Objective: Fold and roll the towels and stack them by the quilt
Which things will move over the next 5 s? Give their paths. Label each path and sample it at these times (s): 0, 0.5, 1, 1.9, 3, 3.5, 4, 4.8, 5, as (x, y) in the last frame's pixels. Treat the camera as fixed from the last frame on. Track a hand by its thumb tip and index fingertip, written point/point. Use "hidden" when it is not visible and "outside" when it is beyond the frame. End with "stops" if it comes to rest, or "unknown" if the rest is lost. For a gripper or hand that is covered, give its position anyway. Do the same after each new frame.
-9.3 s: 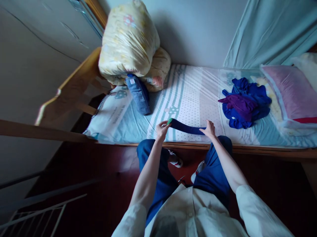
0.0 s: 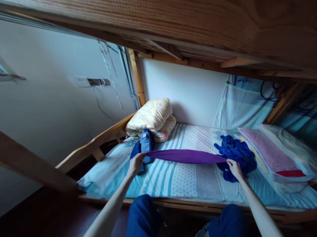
purple towel: (186, 157) (186, 170) (188, 174) (183, 162) stops
left hand: (144, 155)/(147, 155) (143, 189)/(148, 188) (147, 189)/(149, 189) (169, 182)/(169, 173) stops
right hand: (228, 161)/(224, 161) (224, 190)/(222, 190) (226, 199)/(222, 197) (173, 183)/(174, 174) (216, 179)/(218, 172) (215, 161)/(217, 161) (207, 165)/(208, 159) (215, 158)/(213, 158) (210, 163)/(210, 159)

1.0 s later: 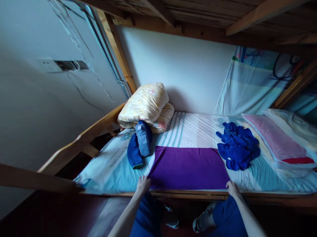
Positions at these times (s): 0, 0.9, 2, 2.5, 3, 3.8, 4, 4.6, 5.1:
purple towel: (189, 169) (183, 155) stops
left hand: (148, 181)/(151, 180) (171, 173)/(170, 165) (171, 173)/(170, 164) (170, 174)/(170, 165) (170, 174)/(170, 165) (170, 174)/(170, 165) (170, 174)/(170, 165) (170, 173)/(171, 165) (163, 173)/(163, 164)
right hand: (229, 188)/(225, 186) (175, 174)/(175, 165) (218, 167)/(220, 161) (217, 150)/(219, 149) (209, 154)/(210, 148) (217, 147)/(215, 147) (212, 152)/(212, 148) (180, 170)/(182, 163) (178, 171)/(180, 163)

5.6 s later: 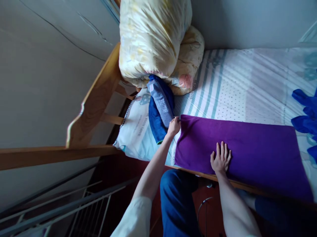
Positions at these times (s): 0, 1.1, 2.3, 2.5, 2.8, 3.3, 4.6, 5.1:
purple towel: (239, 153) (239, 153) (239, 153) (239, 153) (239, 153) (239, 153) (252, 159) (279, 198)
left hand: (179, 121)/(180, 117) (193, 133)/(190, 124) (197, 148)/(194, 137) (197, 148)/(195, 137) (198, 148)/(195, 137) (197, 148)/(195, 137) (233, 128)/(232, 127) (237, 127)/(239, 128)
right hand: (214, 152)/(217, 142) (214, 152)/(217, 142) (284, 161)/(289, 152) (278, 160)/(285, 154) (241, 178)/(239, 175) (227, 178)/(228, 179) (231, 183)/(229, 182) (252, 208)/(248, 204)

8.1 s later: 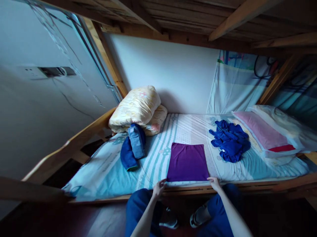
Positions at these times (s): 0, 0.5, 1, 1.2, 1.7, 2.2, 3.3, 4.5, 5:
left hand: (165, 183)/(167, 180) (163, 184)/(166, 182) (174, 173)/(176, 166) (177, 168)/(178, 161) (179, 150)/(177, 145) (178, 150)/(177, 144) (178, 150)/(176, 144) (167, 179)/(166, 181) unknown
right hand: (209, 181)/(206, 180) (210, 180)/(207, 179) (203, 171)/(204, 165) (203, 173)/(205, 166) (203, 174)/(205, 166) (193, 160)/(194, 153) (197, 147)/(199, 143) (206, 175)/(208, 179) (208, 172)/(209, 173)

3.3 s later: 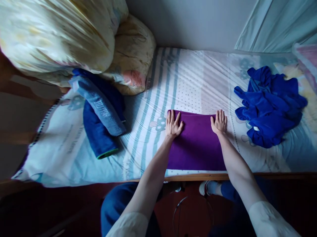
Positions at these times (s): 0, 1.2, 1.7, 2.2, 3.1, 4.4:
purple towel: (197, 140) (197, 140) (197, 140) (197, 149) (197, 145) (194, 146)
left hand: (182, 121)/(179, 111) (166, 165)/(166, 167) unknown
right hand: (212, 117)/(216, 110) (224, 163)/(225, 168) (227, 161)/(227, 158) (228, 169)/(225, 165) (223, 162)/(222, 159) (224, 161)/(224, 164)

